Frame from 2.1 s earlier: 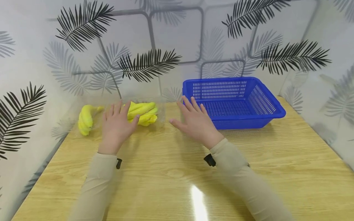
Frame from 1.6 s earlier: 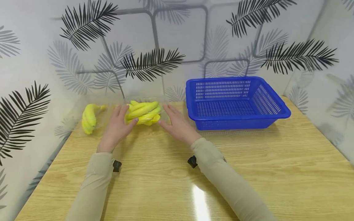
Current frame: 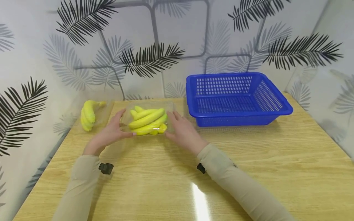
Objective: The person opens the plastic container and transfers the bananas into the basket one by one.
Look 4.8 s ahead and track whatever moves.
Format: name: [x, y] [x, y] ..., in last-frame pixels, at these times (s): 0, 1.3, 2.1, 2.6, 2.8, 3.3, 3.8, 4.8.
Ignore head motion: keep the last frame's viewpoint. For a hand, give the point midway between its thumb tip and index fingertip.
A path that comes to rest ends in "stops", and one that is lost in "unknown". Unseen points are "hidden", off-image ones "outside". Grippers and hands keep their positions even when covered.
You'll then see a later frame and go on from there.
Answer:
bunch of three yellow bananas: [148, 120] [148, 120] [148, 120] [148, 120] [148, 120] [146, 123] [144, 121] [177, 96]
right hand: [168, 121] [174, 113] [171, 106] [161, 116] [156, 119] [152, 123] [152, 121] [183, 100]

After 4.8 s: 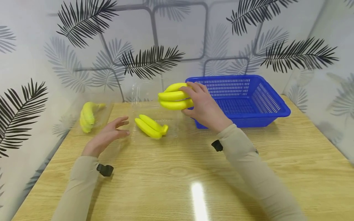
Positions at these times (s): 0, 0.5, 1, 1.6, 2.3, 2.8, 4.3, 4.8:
bunch of three yellow bananas: [176, 97] [213, 92] [226, 97] [225, 104] [226, 106] [230, 112] stops
right hand: [182, 101] [215, 97] [226, 100] [225, 105] [223, 104] [195, 105] [159, 129] [161, 128]

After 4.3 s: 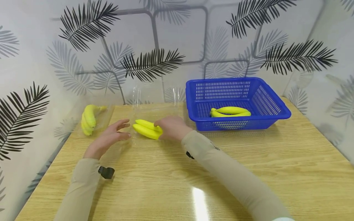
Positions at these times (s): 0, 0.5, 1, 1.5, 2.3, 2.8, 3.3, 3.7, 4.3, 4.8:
bunch of two yellow bananas: [148, 130] [148, 129] [148, 122] [156, 110] [204, 91] [214, 102] [213, 103] [212, 103] [210, 102] [204, 104]
right hand: [160, 131] [162, 130] [161, 124] [170, 115] [212, 99] [220, 106] [219, 107] [219, 105] [217, 102] [203, 105]

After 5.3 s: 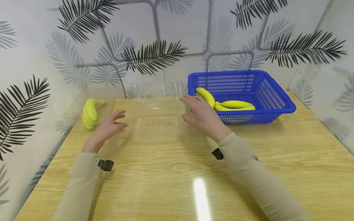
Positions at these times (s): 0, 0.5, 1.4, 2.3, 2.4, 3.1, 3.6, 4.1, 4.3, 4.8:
clear plastic clamshell container: [94, 112] [94, 112] [94, 112] [97, 117] [97, 118] [98, 122] [98, 124] [98, 126] [97, 127] [105, 113]
bunch of three yellow bananas: [90, 113] [90, 113] [90, 113] [92, 119] [93, 120] [93, 124] [93, 127] [94, 130] [93, 130] [103, 116]
left hand: [132, 116] [103, 107] [85, 111] [90, 116] [90, 117] [88, 122] [86, 117] [86, 120] [86, 120] [91, 109]
right hand: [182, 107] [160, 113] [147, 120] [135, 124] [133, 124] [112, 130] [111, 132] [114, 135] [113, 136] [125, 117]

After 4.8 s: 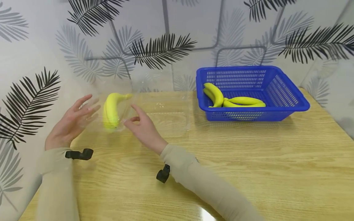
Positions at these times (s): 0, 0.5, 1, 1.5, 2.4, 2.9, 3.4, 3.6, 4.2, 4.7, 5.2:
clear plastic clamshell container: [114, 107] [146, 100] [175, 105] [201, 114] [228, 151] stops
bunch of three yellow bananas: [112, 110] [145, 106] [176, 112] [204, 123] [231, 158] stops
left hand: [100, 103] [130, 96] [153, 101] [175, 113] [201, 139] [204, 141] [202, 141] [202, 142] [203, 145] [205, 147] [207, 147]
right hand: [133, 111] [168, 99] [200, 100] [228, 106] [247, 135] [247, 138] [248, 138] [248, 139] [222, 164] [220, 164] [219, 159]

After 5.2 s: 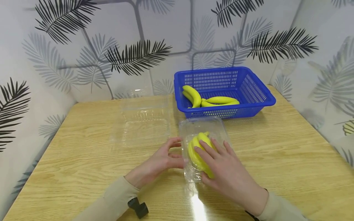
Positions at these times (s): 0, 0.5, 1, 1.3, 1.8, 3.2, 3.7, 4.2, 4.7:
clear plastic clamshell container: [207, 150] [209, 150] [208, 149] [208, 149] [208, 149] [219, 149] [220, 151] [219, 148] [218, 147]
left hand: [186, 147] [185, 145] [185, 145] [186, 145] [184, 145] [184, 145] [184, 145] [183, 141] [182, 140]
right hand: [197, 157] [194, 158] [198, 153] [202, 150] [210, 148] [275, 129] [274, 146] [265, 145] [249, 135]

